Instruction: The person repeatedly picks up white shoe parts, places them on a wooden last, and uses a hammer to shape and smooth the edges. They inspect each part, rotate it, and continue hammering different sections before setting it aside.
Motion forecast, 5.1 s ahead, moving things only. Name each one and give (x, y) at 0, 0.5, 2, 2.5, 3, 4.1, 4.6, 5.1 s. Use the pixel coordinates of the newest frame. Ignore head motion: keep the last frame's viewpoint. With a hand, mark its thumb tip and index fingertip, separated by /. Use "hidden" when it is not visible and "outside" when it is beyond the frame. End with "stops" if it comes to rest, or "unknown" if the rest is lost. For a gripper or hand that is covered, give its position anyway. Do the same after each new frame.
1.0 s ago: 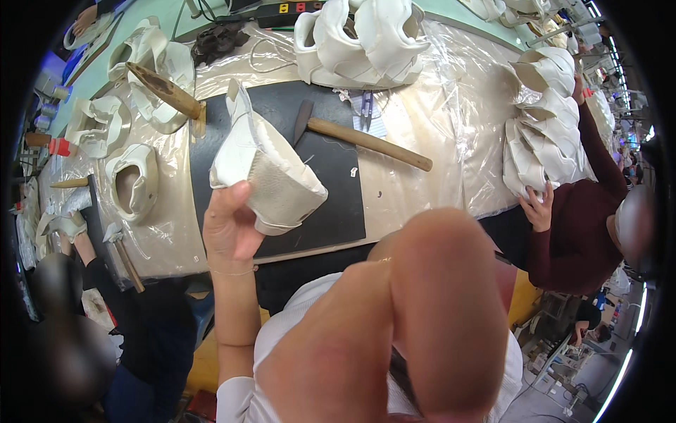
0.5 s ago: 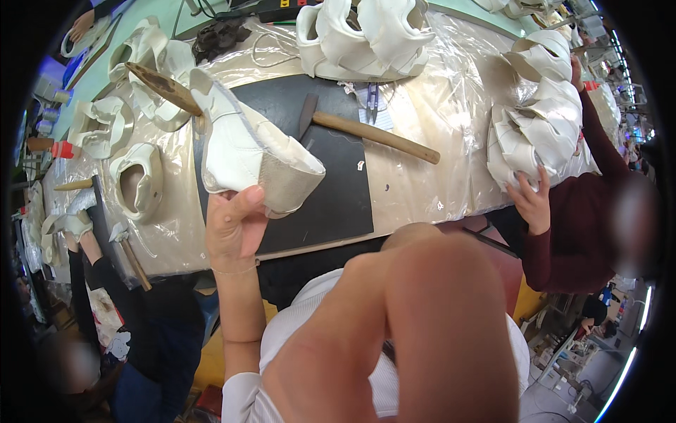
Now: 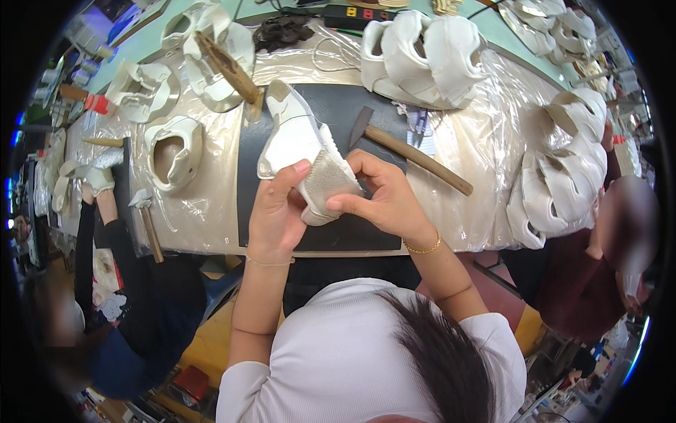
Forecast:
white shoe upper: (304, 153) (320, 152) (332, 154) (327, 164) (318, 161) (323, 169) (316, 165) (329, 156)
left hand: (299, 159)/(308, 145) (322, 175)/(329, 156) (339, 203)/(332, 164) (301, 182)/(322, 175) (297, 182)/(324, 173) (256, 195)/(243, 180) (319, 205)/(313, 194) (334, 198)/(328, 182)
right hand: (327, 210)/(336, 179) (346, 199)/(341, 186) (369, 209)/(369, 177) (348, 240)/(346, 212) (322, 232)/(343, 210) (338, 228)/(353, 194) (335, 221)/(339, 192) (342, 209)/(353, 185)

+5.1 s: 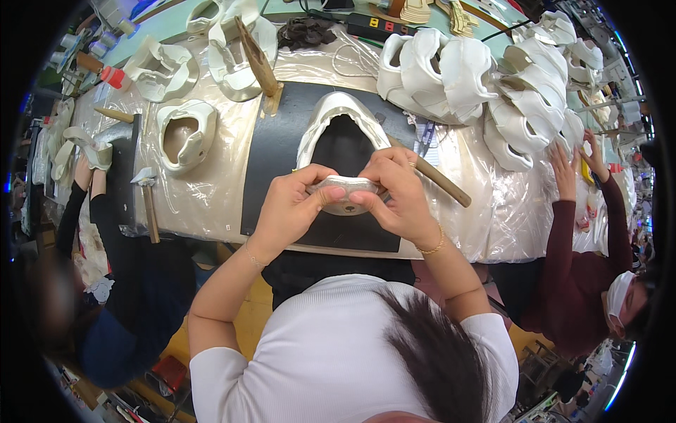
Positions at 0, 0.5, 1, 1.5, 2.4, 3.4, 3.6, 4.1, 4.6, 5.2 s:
white shoe upper: (342, 153) (296, 171) (299, 99) (319, 83) (276, 151) (285, 159) (286, 153) (303, 97) (299, 97) (290, 90)
wooden-handled hammer: (424, 167) (424, 167) (411, 160) (370, 137) (352, 163) (359, 178) (351, 171) (366, 149) (370, 122) (370, 113)
left hand: (343, 193)/(338, 179) (233, 189)/(248, 145) (281, 102)/(283, 80) (306, 63)/(306, 55) (260, 189)/(258, 144) (293, 219)/(255, 156) (290, 203)/(261, 143) (272, 65)/(282, 77) (273, 70)/(283, 86) (256, 95)/(268, 78)
right hand: (350, 204)/(362, 182) (384, 144)/(346, 142) (390, 148)/(392, 130) (341, 139)/(337, 112) (327, 163)/(310, 135) (332, 177)/(317, 150) (328, 175)/(315, 148) (339, 146)/(325, 124) (343, 125)/(331, 94) (348, 121)/(335, 92)

